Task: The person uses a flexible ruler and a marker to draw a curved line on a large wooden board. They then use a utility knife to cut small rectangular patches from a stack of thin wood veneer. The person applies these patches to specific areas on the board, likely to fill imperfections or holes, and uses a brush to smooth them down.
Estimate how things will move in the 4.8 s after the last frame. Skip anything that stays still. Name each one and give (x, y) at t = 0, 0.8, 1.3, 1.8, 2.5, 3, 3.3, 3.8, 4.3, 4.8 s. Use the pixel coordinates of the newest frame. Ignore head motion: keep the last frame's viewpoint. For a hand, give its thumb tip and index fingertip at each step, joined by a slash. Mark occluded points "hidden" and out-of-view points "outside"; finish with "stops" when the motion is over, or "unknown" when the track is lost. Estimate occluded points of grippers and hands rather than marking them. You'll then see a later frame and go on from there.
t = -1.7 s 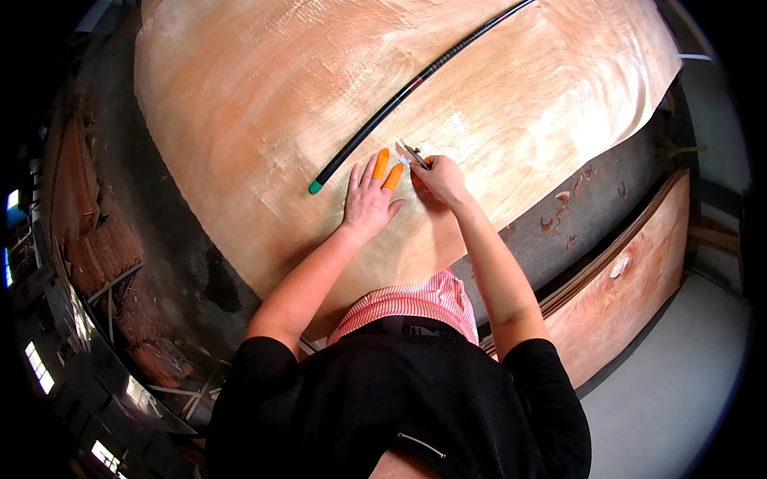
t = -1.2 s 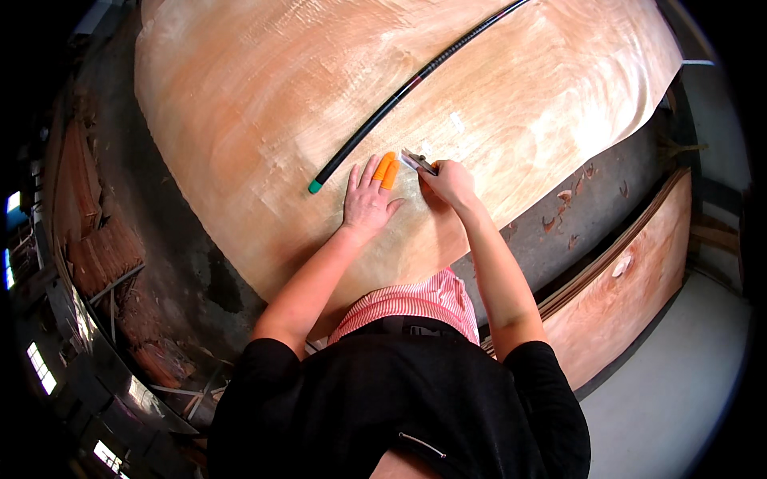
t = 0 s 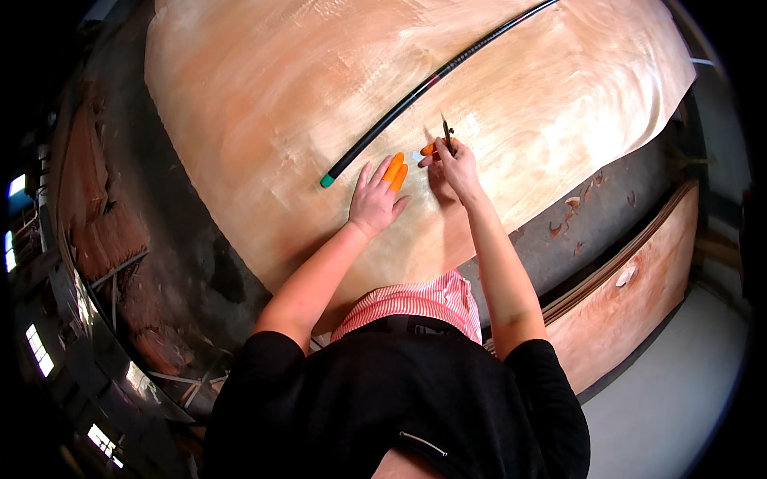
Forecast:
utility knife: (448, 135) (444, 174) (432, 182) (432, 181) (431, 181) (439, 190) (456, 244) (425, 302) (400, 336) (390, 337)
long black rod with green tip: (430, 81) (430, 81) (430, 81) (430, 81) (430, 81) (430, 81) (443, 75) (432, 115) (407, 202) (352, 117)
short white tape piece: (417, 157) (366, 207) stops
right hand: (435, 142)/(431, 149) (449, 187)/(454, 177) (442, 198)/(446, 187) (443, 197)/(447, 186) (444, 197)/(447, 186) (447, 205)/(452, 194) (456, 252)/(459, 241) (431, 312)/(433, 305) (399, 340)/(399, 331) (395, 345)/(396, 335)

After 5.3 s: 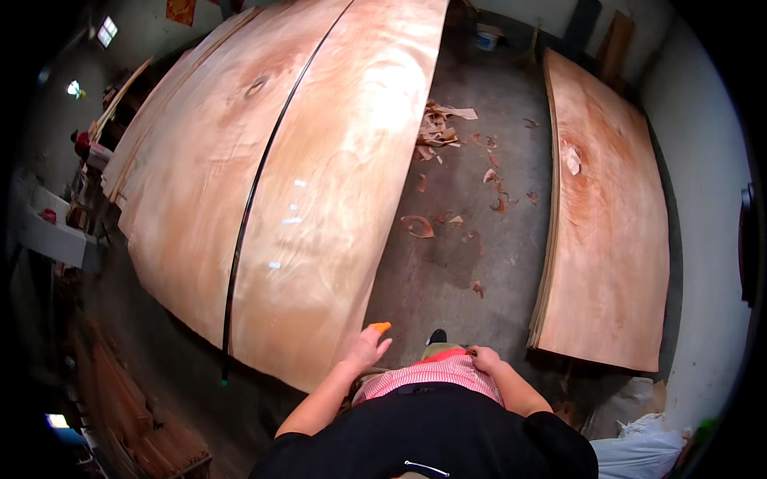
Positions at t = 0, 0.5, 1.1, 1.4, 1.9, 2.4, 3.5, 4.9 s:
utility knife: (470, 351) (504, 280) (522, 178) (489, 99) (440, 38) (443, 21) (525, 75) (387, 60)
long black rod with green tip: (260, 174) (260, 174) (260, 174) (260, 174) (260, 174) (260, 174) (260, 174) (321, 88)
large veneer sheet with knot hole: (276, 156) (276, 156) (276, 156) (276, 156) (341, 47) (358, 32) (395, 90) (347, 92)
left hand: (390, 341)/(387, 326) (425, 292)/(420, 287) (441, 136)/(445, 150) (413, 135)/(421, 157) (399, 139)/(401, 145) (403, 129)/(402, 132) (489, 141)/(497, 146) (316, 103)/(318, 108)
right hand: (472, 355)/(470, 352) (511, 292)/(504, 289) (523, 180)/(520, 180) (486, 103)/(483, 105) (433, 37)/(434, 44) (437, 23)/(438, 26) (516, 75)/(517, 79) (393, 56)/(384, 57)

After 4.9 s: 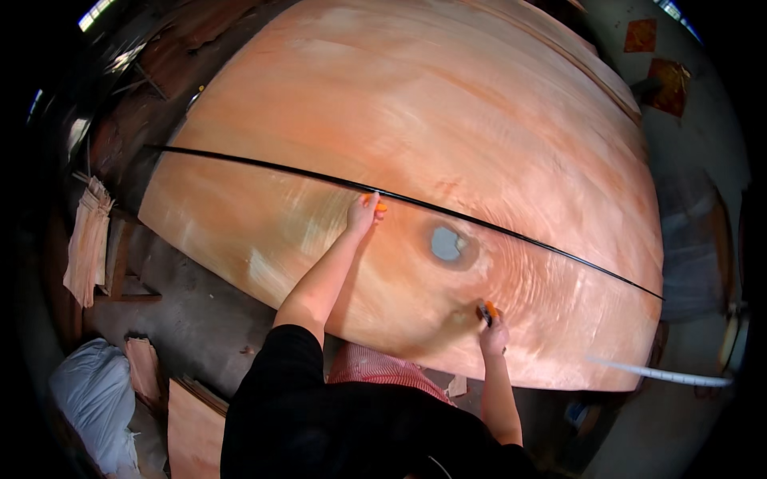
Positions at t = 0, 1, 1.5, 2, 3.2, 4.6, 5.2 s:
utility knife: (484, 314) (488, 326) (470, 344) (392, 368) (208, 254) (102, 202) (89, 197)
long black rod with green tip: (419, 204) (425, 97) stops
large veneer sheet with knot hole: (407, 245) (394, 230) (393, 219) stops
curled veneer strips: (88, 239) (88, 239) (88, 239) (88, 239) (88, 239) (76, 226) (63, 236)
left hand: (378, 197)/(377, 201) (307, 244)/(291, 221) (305, 363)/(291, 347) (280, 411)/(282, 409) (148, 331)/(153, 333) (68, 248)/(68, 246) (54, 254)/(54, 253)
right hand: (492, 324)/(492, 310) (496, 332)/(505, 310) (480, 351)/(487, 328) (399, 372)/(393, 358) (203, 258)/(208, 258) (100, 204)/(104, 200) (88, 205)/(91, 204)

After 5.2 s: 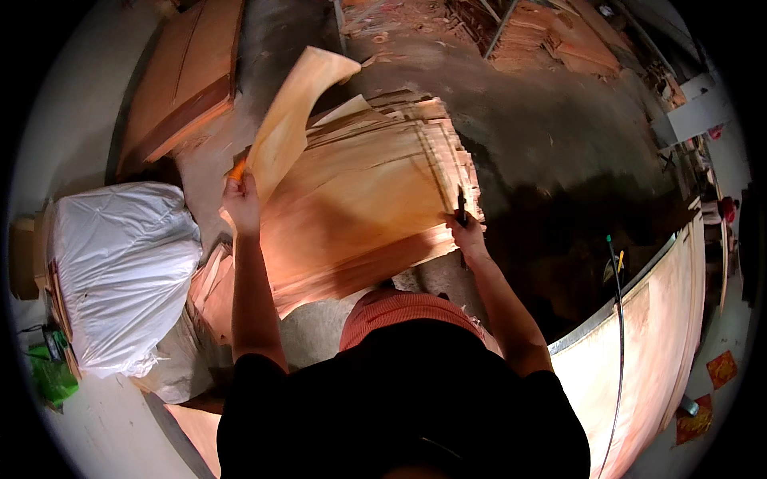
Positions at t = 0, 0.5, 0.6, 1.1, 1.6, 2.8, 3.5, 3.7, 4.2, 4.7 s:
utility knife: (461, 210) (563, 272) (574, 309) (589, 419) outside outside outside outside outside outside
cracked rectangular veneer piece: (372, 228) (424, 230) (456, 244) (523, 349) outside outside outside outside outside outside
curled veneer strips: (285, 126) (312, 112) (333, 121) (353, 194) stops
left hand: (249, 172)/(247, 163) (259, 165)/(258, 153) (278, 169)/(277, 156) (386, 260)/(382, 232) (460, 448)/(491, 440) outside outside outside (554, 473)/(556, 469) (555, 474)/(554, 470)
right hand: (446, 216)/(452, 222) (557, 264)/(559, 265) (582, 293)/(585, 290) (595, 413)/(597, 402) outside outside outside outside outside outside

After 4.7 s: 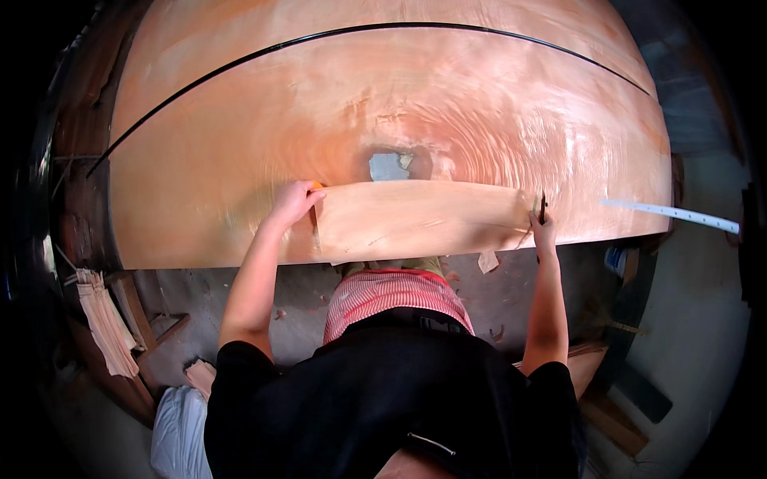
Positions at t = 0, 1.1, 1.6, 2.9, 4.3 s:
utility knife: (542, 211) (374, 190) (384, 209) (408, 143) (475, 160)
cracked rectangular veneer piece: (422, 220) (436, 197) stops
left hand: (323, 194)/(316, 194) (340, 173)/(327, 154) (353, 176)/(343, 156) (361, 181)/(343, 158) (373, 186)/(382, 166)
right hand: (531, 212)/(534, 221) (389, 205)/(389, 215) (399, 229)/(396, 217) (430, 141)/(424, 140) (484, 168)/(487, 162)

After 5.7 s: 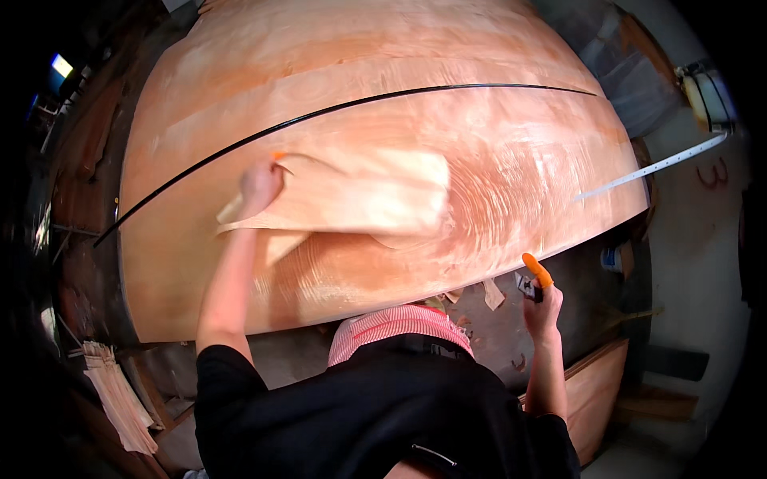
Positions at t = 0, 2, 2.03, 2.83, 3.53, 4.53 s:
utility knife: (531, 289) (597, 251) (595, 256) (496, 293) (477, 290) (453, 249)
cracked rectangular veneer piece: (348, 194) (340, 141) stops
long white perforated tape strip: (653, 168) (680, 193) (649, 162) stops
torn length of white tape: hidden (558, 243) (558, 243) (474, 296) (456, 281) (439, 244)
left hand: (279, 166)/(279, 163) (404, 282)/(406, 277) (401, 283)/(402, 278) (476, 308)/(478, 304) (441, 276)/(436, 245) (435, 264)/(434, 234)
right hand: (527, 288)/(531, 282) (597, 240)/(594, 235) (593, 243)/(590, 238) (484, 296)/(482, 291) (472, 300)/(473, 303) (443, 258)/(441, 263)

